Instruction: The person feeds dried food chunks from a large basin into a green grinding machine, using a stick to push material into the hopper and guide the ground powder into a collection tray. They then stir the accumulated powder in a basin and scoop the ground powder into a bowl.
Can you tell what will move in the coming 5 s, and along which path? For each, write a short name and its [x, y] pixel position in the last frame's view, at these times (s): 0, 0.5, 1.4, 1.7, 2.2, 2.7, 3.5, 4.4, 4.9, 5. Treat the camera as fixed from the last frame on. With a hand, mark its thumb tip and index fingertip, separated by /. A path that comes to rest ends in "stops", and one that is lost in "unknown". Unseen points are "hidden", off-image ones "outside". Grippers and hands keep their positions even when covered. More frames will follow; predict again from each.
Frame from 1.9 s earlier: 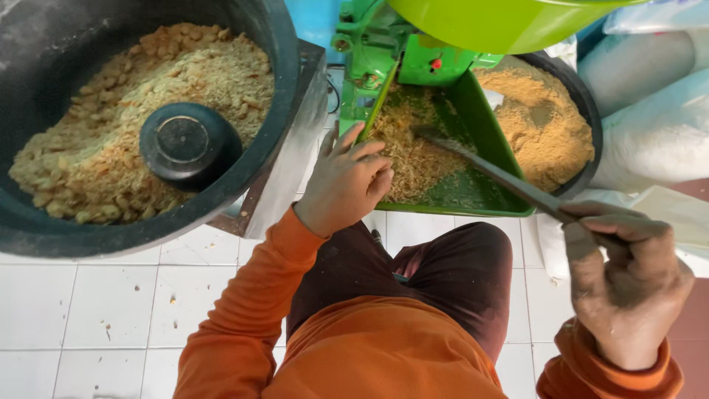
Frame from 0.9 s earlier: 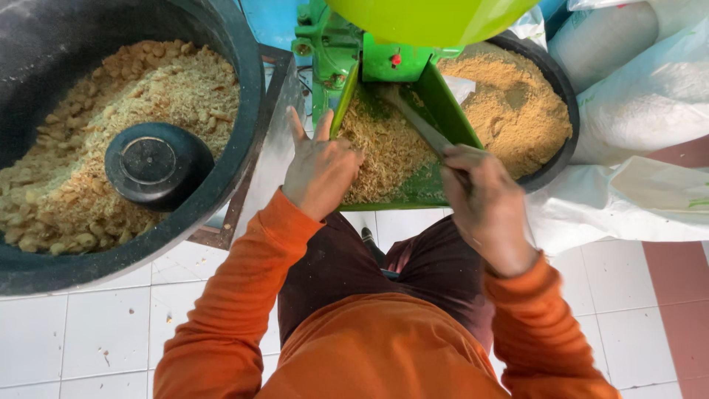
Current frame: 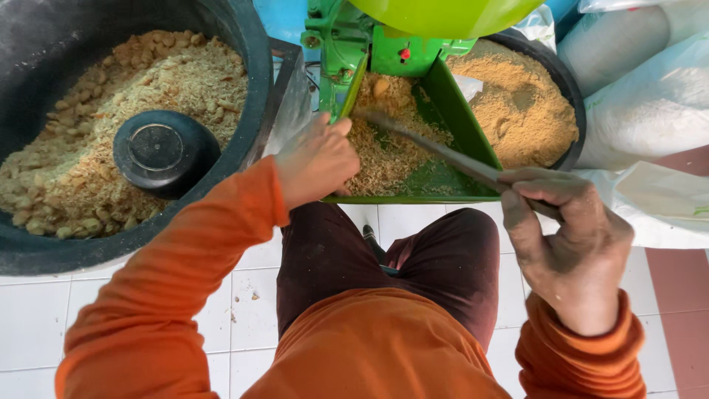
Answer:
long wooden spatula: [460, 162] [521, 199] [481, 153] [544, 211] [478, 140] [470, 145] [268, 125] [210, 134] [173, 91] [160, 89]
small black bowl: [166, 153] [166, 153] [166, 153] [166, 153] [166, 153] [166, 153] [175, 142] [175, 147] [130, 135] [111, 127]
left hand: [341, 184]/[330, 176] [365, 129]/[363, 119] [369, 181]/[372, 173] [387, 180]/[392, 178] [371, 150]/[364, 147] [362, 141]/[366, 122] [214, 148]/[152, 108] [176, 130]/[130, 122] [128, 115]/[59, 119] [110, 111]/[41, 122]
right hand: [495, 184]/[514, 178] [581, 254]/[597, 244] [520, 196]/[530, 187] [573, 250]/[586, 235] [514, 174]/[532, 172] [499, 171]/[515, 169] [360, 128]/[362, 113] [240, 127]/[245, 126] [224, 102]/[229, 92] [212, 92]/[219, 81]

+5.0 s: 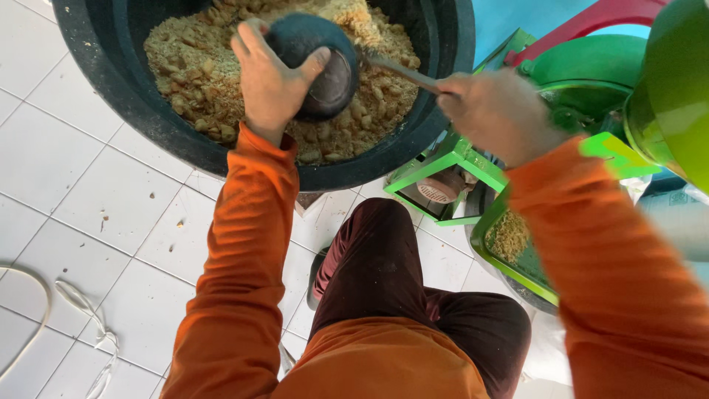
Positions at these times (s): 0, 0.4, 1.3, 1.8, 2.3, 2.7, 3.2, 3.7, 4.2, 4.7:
long wooden spatula: [419, 79] [389, 145] [397, 136] [406, 130] [599, 185] [619, 253] [616, 240] [656, 310] stops
small black bowl: [311, 67] [287, 54] [260, 33] [261, 34] [273, 26] [306, 35] [343, 44] [391, 39] [390, 33] [390, 84]
left hand: [325, 54]/[263, 27] [308, 40]/[232, 15] [287, 24]/[196, 9] [287, 22]/[195, 5] [284, 44]/[192, 9] [315, 53]/[233, 4] [346, 71]/[267, 6] outside/[369, 10] [330, 55]/[296, 57] [370, 55]/[347, 43]
right hand: [440, 101]/[441, 92] [412, 148]/[411, 142] [414, 145]/[411, 146] [430, 185]/[435, 145] [633, 254]/[646, 224] [653, 321]/[666, 299] [638, 271]/[678, 241] [410, 80]/[383, 44] [392, 63]/[396, 1] [388, 67]/[401, 50]

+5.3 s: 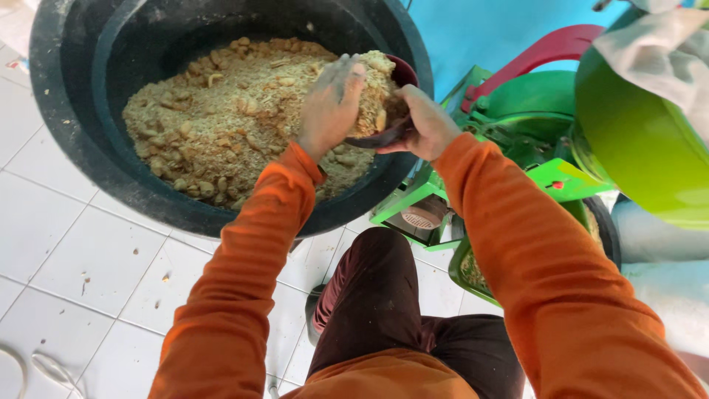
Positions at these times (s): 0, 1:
small black bowl: [378, 102] [583, 254]
left hand: [360, 76]/[356, 56] [578, 239]/[577, 216]
right hand: [396, 91]/[381, 96] [620, 245]/[589, 218]

